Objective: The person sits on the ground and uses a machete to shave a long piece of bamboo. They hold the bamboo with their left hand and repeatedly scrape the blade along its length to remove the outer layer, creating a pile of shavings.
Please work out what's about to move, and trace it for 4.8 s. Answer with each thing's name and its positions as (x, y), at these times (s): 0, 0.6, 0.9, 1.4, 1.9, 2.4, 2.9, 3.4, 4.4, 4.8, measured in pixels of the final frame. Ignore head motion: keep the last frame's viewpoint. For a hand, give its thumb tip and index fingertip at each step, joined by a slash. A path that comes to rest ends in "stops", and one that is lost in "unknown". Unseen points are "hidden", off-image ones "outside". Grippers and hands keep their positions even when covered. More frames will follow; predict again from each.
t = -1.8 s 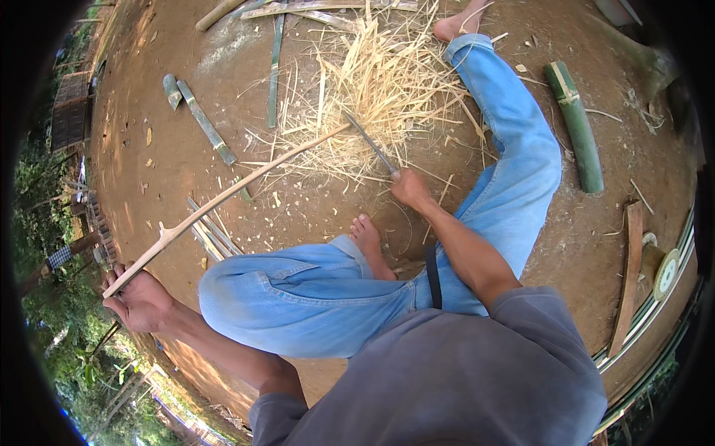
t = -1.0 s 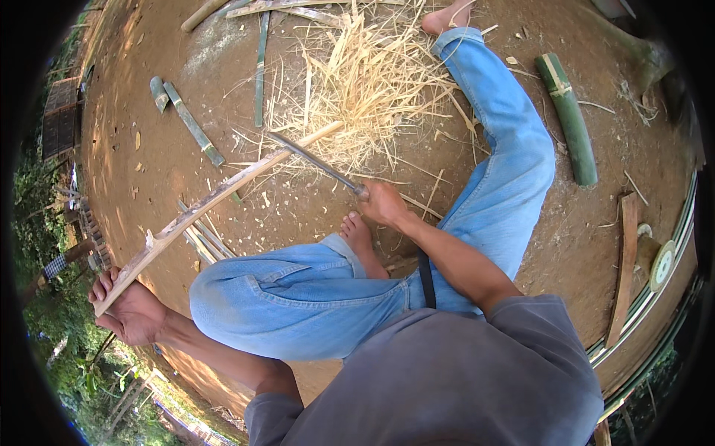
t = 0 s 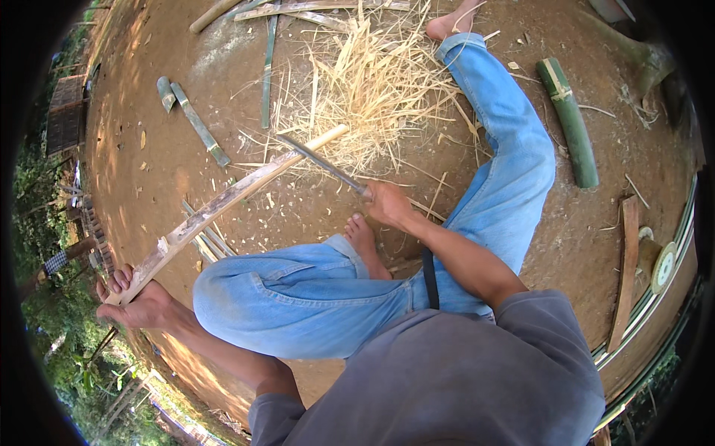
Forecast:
long split bamboo strip: (221, 202) (220, 203) (220, 202) (219, 206) (221, 204) (218, 205) (193, 221) (240, 103) (226, 87) (164, 90)
machete: (333, 171) (341, 171) (356, 162) (358, 161) (368, 150) (381, 136) (371, 141) (377, 151) (377, 151) (378, 140)
left hand: (99, 319)/(103, 287) (98, 315)/(106, 289) (98, 314)/(108, 291) (101, 324)/(107, 288) (100, 334)/(104, 294) (99, 329)/(101, 293) (53, 302)/(46, 268) unknown
right hand: (371, 198)/(374, 192) (377, 198)/(381, 191) (382, 195)/(385, 189) (380, 188)/(385, 186) (381, 182)/(384, 181) (393, 171)/(401, 166) (364, 176)/(369, 152) (367, 202)/(373, 199) (349, 134)/(349, 153) (396, 177)/(409, 158)

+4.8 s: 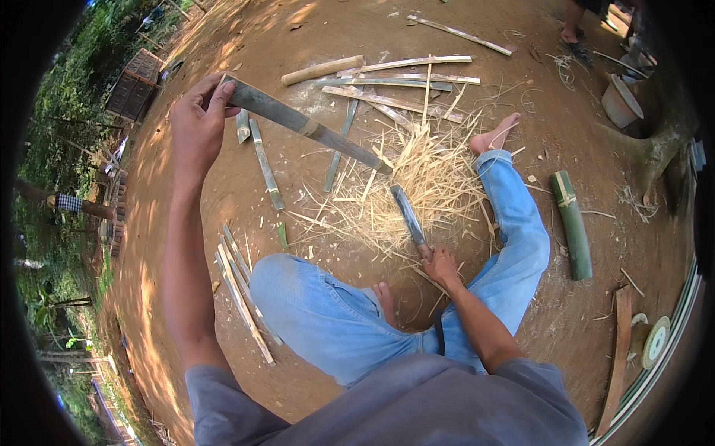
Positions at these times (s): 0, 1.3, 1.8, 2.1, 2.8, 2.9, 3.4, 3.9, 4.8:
long split bamboo strip: (311, 128) (303, 176) (320, 195) (326, 198) (352, 177) (339, 170) (320, 206) (325, 213) (325, 215)
machete: (414, 226) (312, 199) (332, 215) (334, 217) (395, 224) (383, 213) (335, 227) (306, 255) (319, 252)
left hand: (228, 82)/(230, 76) (255, 194)/(235, 165) (261, 234)/(235, 211) (258, 240)/(235, 217) (287, 216)/(276, 194) (267, 200)/(259, 180) (255, 253)/(228, 230) (253, 279)/(224, 253) (237, 279)/(208, 259)
right hand: (422, 259)/(436, 246) (356, 272)/(364, 257) (375, 270)/(379, 262) (377, 275)/(380, 264) (407, 265)/(415, 265) (401, 263)/(409, 259) (370, 281)/(378, 274) (378, 281)/(383, 275) (386, 275)/(389, 270)

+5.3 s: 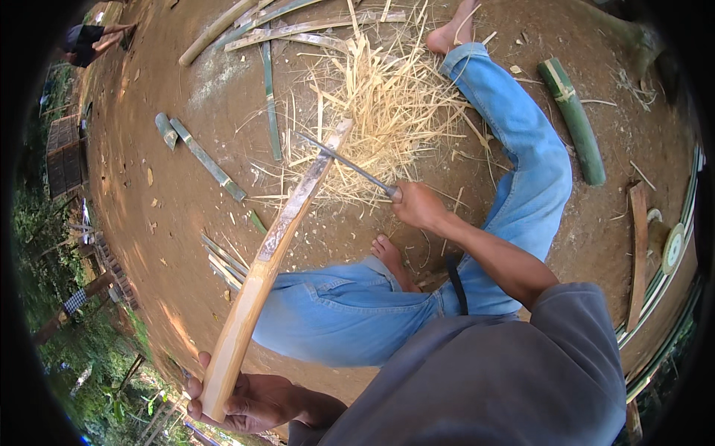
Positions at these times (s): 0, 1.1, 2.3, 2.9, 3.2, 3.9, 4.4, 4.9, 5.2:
long split bamboo strip: (271, 252) (233, 230) (265, 311) (276, 313) (270, 312) (274, 300) (257, 277) (229, 251) (227, 240)
machete: (357, 169) (381, 144) (277, 314) (293, 278) (296, 280) (329, 218) (303, 235) (337, 163) (339, 154)
left hand: (212, 410)/(185, 389) (148, 362)/(131, 345) (243, 422)/(204, 404) (258, 426)/(217, 410) (251, 424)/(213, 408) (244, 424)/(207, 409) (210, 413)/(180, 398) (148, 373)/(131, 357) (139, 364)/(125, 347)
right hand: (389, 213)/(390, 209) (402, 173)/(406, 174) (369, 305)/(361, 284) (386, 299)/(385, 290) (384, 297)/(381, 282) (385, 246)/(388, 237) (377, 222)/(382, 216) (374, 187)/(378, 183) (370, 179)/(374, 176)

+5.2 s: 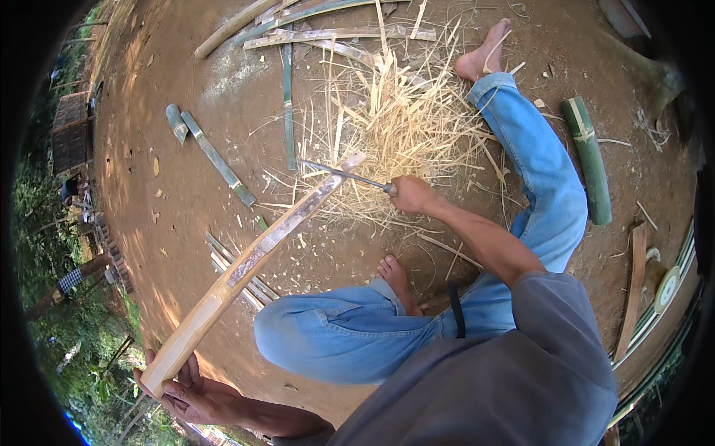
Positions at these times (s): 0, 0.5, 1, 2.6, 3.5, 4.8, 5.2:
long split bamboo strip: (246, 268) (245, 268) (242, 265) (277, 315) (272, 301) (261, 275) (251, 274)
machete: (355, 177) (337, 197) (393, 172) (323, 266) (330, 243) (351, 203) (388, 180)
left hand: (161, 388)/(142, 368) (160, 378)/(148, 361) (159, 373)/(144, 353) (240, 425)/(210, 408) (218, 422)/(194, 401) (187, 408)/(169, 387) (172, 396)/(154, 374)
right hand: (385, 206)/(388, 202) (386, 210)/(391, 209) (411, 191)/(420, 195) (385, 298)/(385, 287) (387, 265)/(386, 257) (397, 217)/(399, 214) (411, 203)/(416, 207)

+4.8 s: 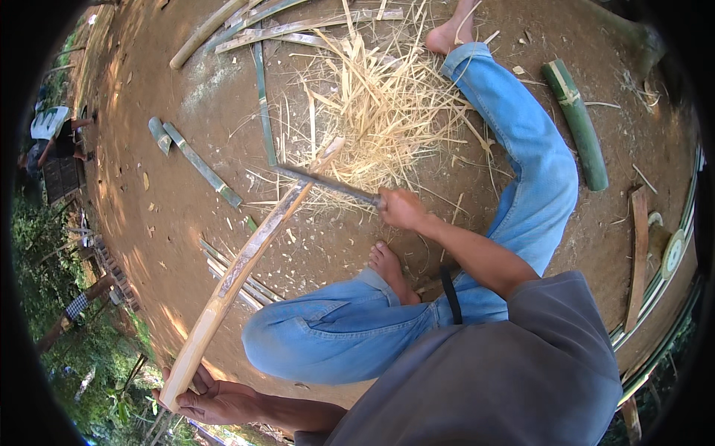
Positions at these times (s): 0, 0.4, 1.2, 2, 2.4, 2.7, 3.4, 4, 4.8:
long split bamboo strip: (242, 264) (233, 264) (233, 284) (236, 271) (238, 271) (234, 266) (234, 280) (242, 289) (270, 320)
machete: (337, 187) (375, 161) (292, 248) (324, 203) (351, 186) (381, 170) (304, 237) (372, 184) (336, 225)
left hand: (173, 404)/(157, 384) (159, 393)/(143, 372) (167, 383)/(159, 368) (167, 384)/(163, 369) (162, 385)/(159, 369) (157, 375)/(153, 361) (165, 388)/(154, 372) (181, 402)/(166, 387) outside/(216, 425)
right hand: (385, 198)/(388, 196) (400, 184)/(406, 188) (354, 279)/(350, 266) (376, 226)/(380, 224) (389, 202)/(395, 203) (398, 188)/(406, 201) (364, 256)/(366, 250) (395, 219)/(400, 217) (386, 269)/(390, 263)

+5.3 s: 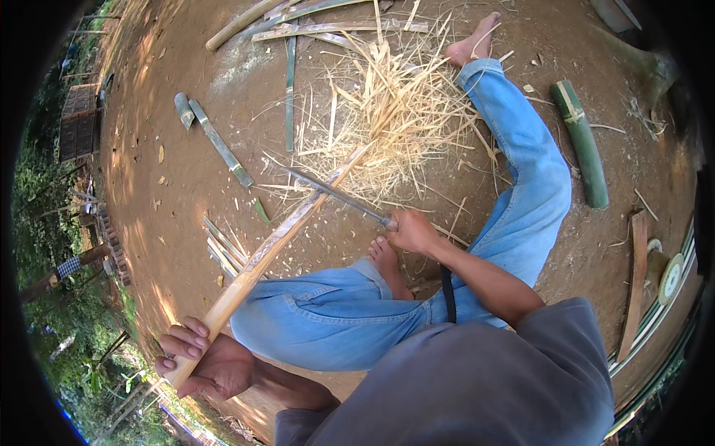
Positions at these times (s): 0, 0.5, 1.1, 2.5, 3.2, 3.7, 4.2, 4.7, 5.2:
long split bamboo strip: (266, 254) (252, 255) (240, 294) (259, 296) (265, 312) (276, 319) (293, 316) (297, 305) (305, 292)
machete: (349, 201) (396, 173) (339, 218) (295, 288) (300, 294) (301, 301) (338, 258) (316, 295) (316, 279)
left hand: (182, 397)/(174, 365) (160, 391)/(150, 344) (170, 379)/(197, 373) (188, 410)/(214, 392) (207, 420)/(225, 404) (231, 417)/(212, 406) (253, 432)/(225, 417) (246, 437)/(242, 424) (244, 435)/(244, 421)
right hand: (395, 223)/(399, 219) (413, 199)/(416, 200) (380, 259)/(387, 252) (369, 314)/(361, 290) (376, 316)/(371, 298) (383, 318)/(375, 304) (400, 295)/(401, 287) (395, 307)/(387, 284) (393, 293)/(387, 277)

